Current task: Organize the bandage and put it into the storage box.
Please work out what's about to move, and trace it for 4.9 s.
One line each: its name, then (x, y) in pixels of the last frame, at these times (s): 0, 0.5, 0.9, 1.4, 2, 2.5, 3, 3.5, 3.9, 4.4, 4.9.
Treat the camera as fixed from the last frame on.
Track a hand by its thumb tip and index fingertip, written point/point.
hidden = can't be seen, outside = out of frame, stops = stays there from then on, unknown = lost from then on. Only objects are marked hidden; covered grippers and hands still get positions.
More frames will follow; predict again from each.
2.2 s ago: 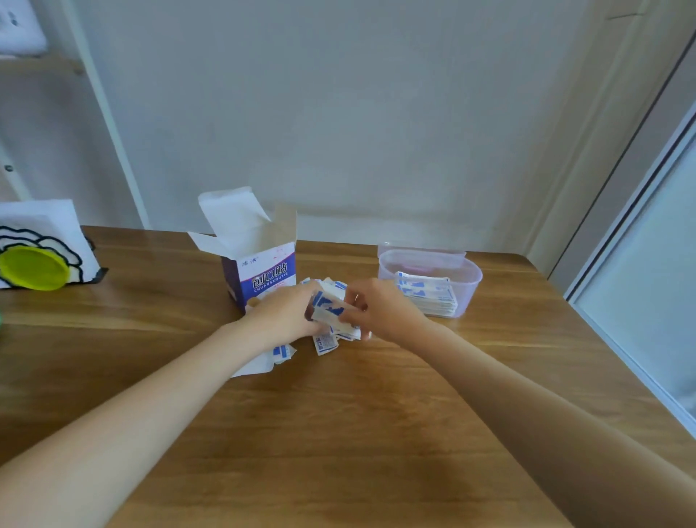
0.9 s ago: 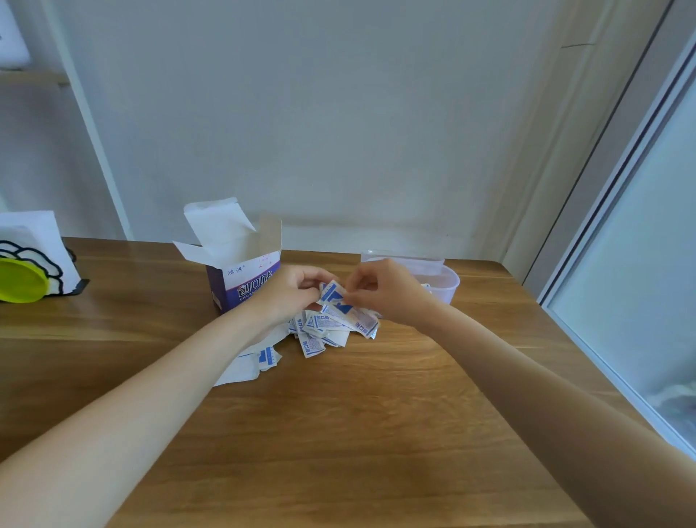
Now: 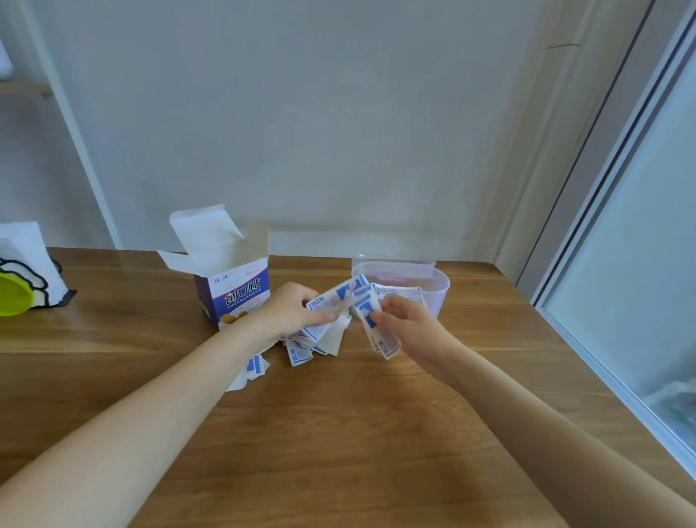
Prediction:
first bunch of wrapped bandages: (375, 323) (369, 266) (352, 301) (375, 337) (394, 356) (391, 352) (402, 287) (404, 296) (405, 296) (403, 298) (400, 301)
left hand: (343, 314)/(331, 321) (349, 327)/(341, 329) (358, 317)/(353, 320) (369, 358)/(360, 332) (381, 352)/(382, 351) (364, 341)/(378, 329) (377, 271)/(374, 268) (369, 270)/(371, 283) (366, 283)/(374, 292) (321, 278)/(322, 288) (287, 343)/(313, 336)
right hand: (369, 312)/(369, 317) (374, 262)/(374, 260) (346, 296)/(342, 303) (378, 341)/(368, 318) (414, 354)/(414, 354) (412, 348)/(398, 338) (429, 274)/(422, 272) (432, 278)/(432, 283) (423, 280)/(429, 292) (358, 290)/(345, 300) (311, 328)/(313, 302)

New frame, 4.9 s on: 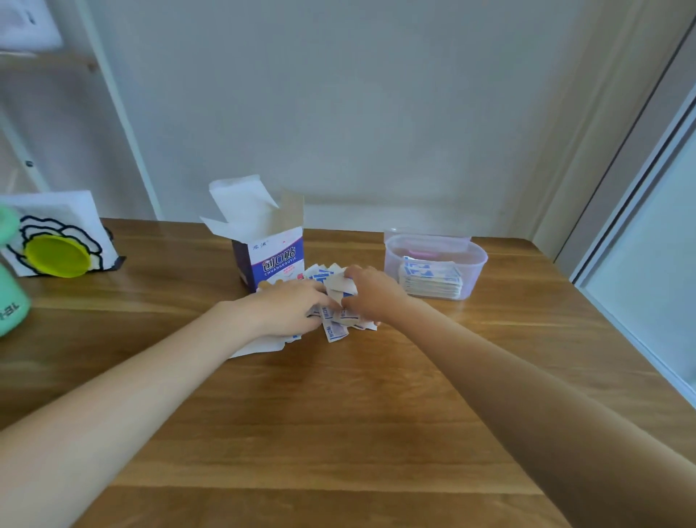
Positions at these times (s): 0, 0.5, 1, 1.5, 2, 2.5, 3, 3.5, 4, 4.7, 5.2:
second bunch of wrapped bandages: (340, 286) (350, 285) (386, 243) (405, 305) (403, 331) (378, 297) (373, 338) (401, 275) (412, 324) (408, 321) (373, 314)
left hand: (321, 310)/(346, 305) (322, 303)/(345, 306) (343, 284)/(345, 287) (365, 314)/(351, 293) (331, 290)/(329, 290) (372, 293)/(355, 305) (347, 277)/(353, 279) (391, 286)/(392, 273) (398, 325)/(391, 308) (380, 297)/(382, 299) (332, 300)/(316, 283)
right hand: (343, 297)/(345, 272) (368, 258)/(360, 257) (396, 226)/(400, 221) (404, 288)/(413, 288) (382, 306)/(383, 307) (370, 287)/(373, 288) (383, 327)/(379, 325) (398, 271)/(405, 264) (428, 331)/(428, 318) (426, 316)/(413, 309) (381, 312)/(372, 304)

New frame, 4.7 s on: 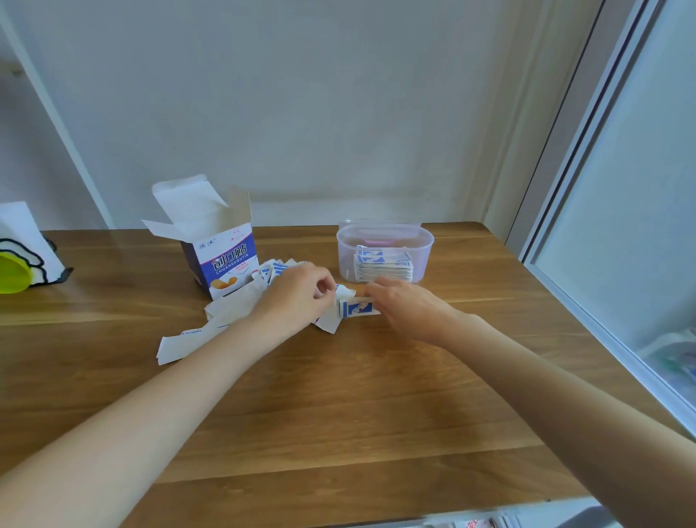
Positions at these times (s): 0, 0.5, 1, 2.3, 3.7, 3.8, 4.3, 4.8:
second bunch of wrapped bandages: (361, 307) (326, 302) (326, 287) (338, 303) (350, 261) (354, 277) (373, 304) (363, 304)
left hand: (331, 285)/(333, 288) (287, 293)/(271, 278) (302, 289)/(292, 264) (302, 298)/(295, 288) (321, 231)/(333, 256) (347, 259)/(345, 272) (355, 301)/(358, 296) (332, 291)/(340, 277)
right hand: (378, 300)/(365, 295) (334, 300)/(326, 294) (340, 284)/(336, 285) (354, 294)/(345, 294) (367, 263)/(359, 246) (376, 276)/(359, 267) (390, 304)/(387, 301) (392, 304)/(367, 289)

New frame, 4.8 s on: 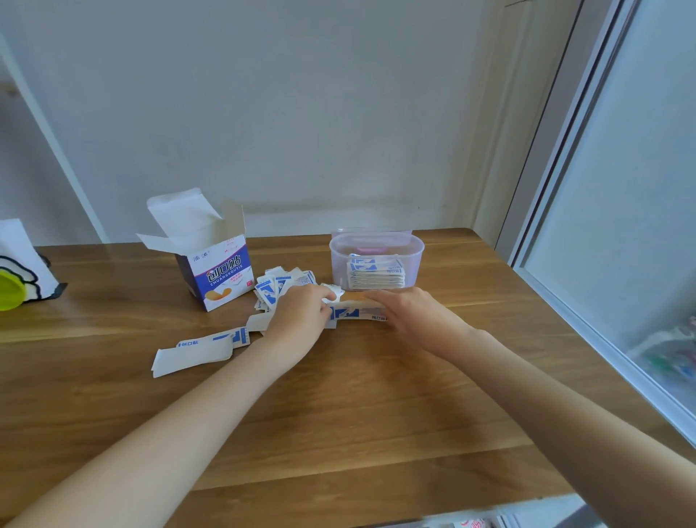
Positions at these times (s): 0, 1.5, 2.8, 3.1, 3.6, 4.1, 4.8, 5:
second bunch of wrapped bandages: (357, 311) (374, 254) (366, 254) stops
third bunch of wrapped bandages: hidden hidden (278, 324) (278, 318) (251, 300) (314, 278) (350, 305) (349, 290)
left hand: (327, 299)/(334, 285) (353, 240)/(352, 249) (267, 359)/(279, 311) (267, 321)/(275, 309) (229, 363)/(242, 336) (280, 287)/(281, 278) (307, 268)/(303, 266) (295, 255)/(293, 253)
right hand: (385, 310)/(361, 296) (393, 241)/(391, 249) (270, 343)/(280, 303) (287, 311)/(285, 310) (267, 292)/(264, 304) (319, 280)/(316, 273) (351, 313)/(355, 303) (359, 289)/(365, 295)

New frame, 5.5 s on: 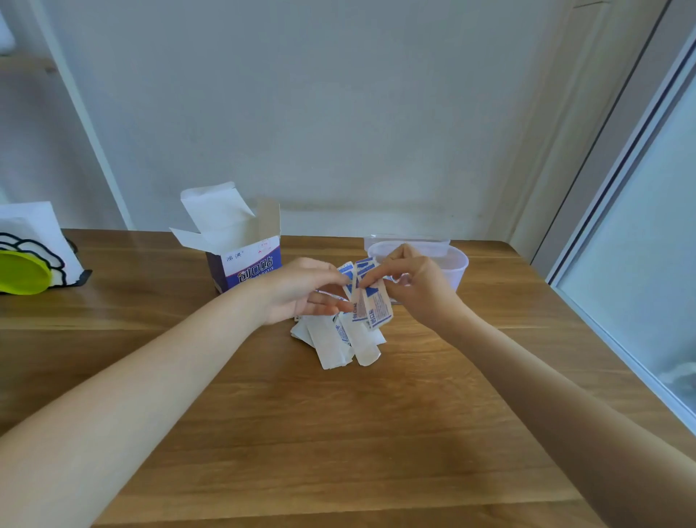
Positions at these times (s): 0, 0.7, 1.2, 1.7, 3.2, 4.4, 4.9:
third bunch of wrapped bandages: (372, 294) (365, 285) (367, 287) (363, 325) (382, 270) (396, 325) (398, 321)
left hand: (354, 279)/(358, 284) (354, 283)/(353, 277) (322, 318)/(340, 305) (326, 327)/(313, 326) (355, 279)/(359, 289) (386, 319)/(386, 314) (372, 306)/(388, 295)
right hand: (369, 280)/(356, 272) (380, 262)/(384, 249) (372, 283)/(364, 269) (379, 317)/(357, 300) (379, 262)/(375, 262) (404, 325)/(402, 314) (426, 317)/(406, 305)

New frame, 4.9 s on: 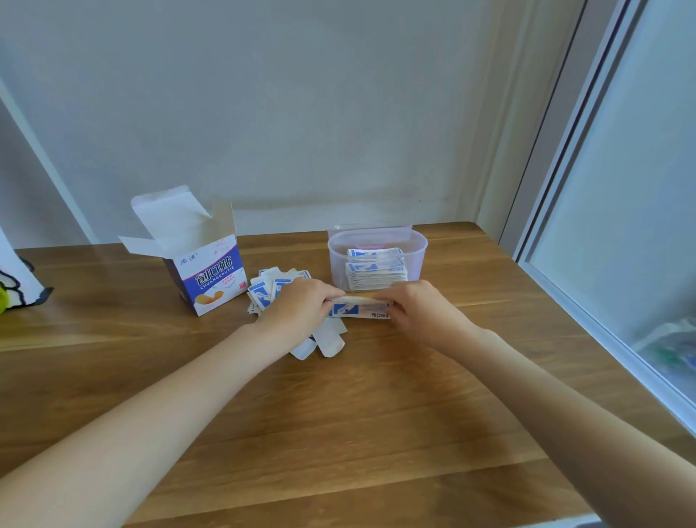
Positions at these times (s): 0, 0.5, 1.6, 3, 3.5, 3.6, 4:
third bunch of wrapped bandages: (361, 308) (377, 247) (385, 256) (352, 262) stops
fourth bunch of wrapped bandages: hidden hidden (325, 335) (321, 321) (317, 319) (316, 320) (315, 288)
blue and white wrapped bandage: hidden hidden (295, 345) (292, 326) (288, 319) (289, 316) (283, 320)
left hand: (332, 296)/(350, 283) (347, 236)/(355, 239) (377, 232)/(355, 240) (272, 318)/(260, 322) (272, 317)/(253, 316) (266, 314)/(247, 313) (278, 320)/(262, 317)
right hand: (387, 301)/(368, 292) (412, 235)/(403, 233) (403, 246)/(404, 258) (313, 325)/(322, 318) (304, 321)/(308, 322) (302, 313)/(310, 307) (321, 296)/(318, 286)

